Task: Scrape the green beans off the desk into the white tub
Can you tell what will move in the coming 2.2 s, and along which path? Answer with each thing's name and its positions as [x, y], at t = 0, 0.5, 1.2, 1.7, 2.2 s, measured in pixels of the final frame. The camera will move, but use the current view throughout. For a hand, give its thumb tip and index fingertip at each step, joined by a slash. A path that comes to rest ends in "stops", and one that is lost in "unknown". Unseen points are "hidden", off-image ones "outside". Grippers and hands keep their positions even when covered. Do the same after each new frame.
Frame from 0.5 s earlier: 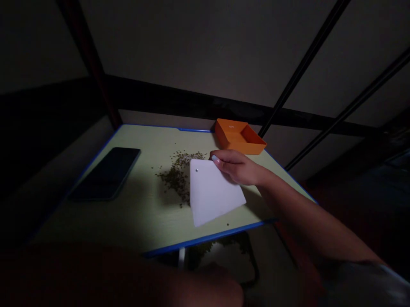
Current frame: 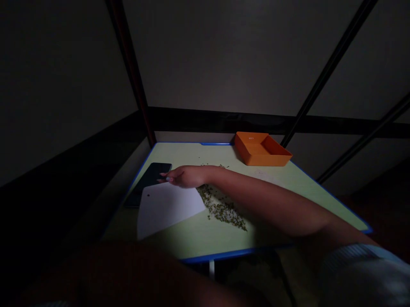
white plastic scraper: [168, 207] [221, 187] [275, 217] [304, 220] [286, 252]
white plastic tub: hidden hidden [269, 284] [268, 282] [264, 292]
right hand: [165, 184]/[169, 190] [228, 162]/[242, 170] [275, 195]/[290, 202] [323, 212]/[329, 222] [328, 277]/[314, 272]

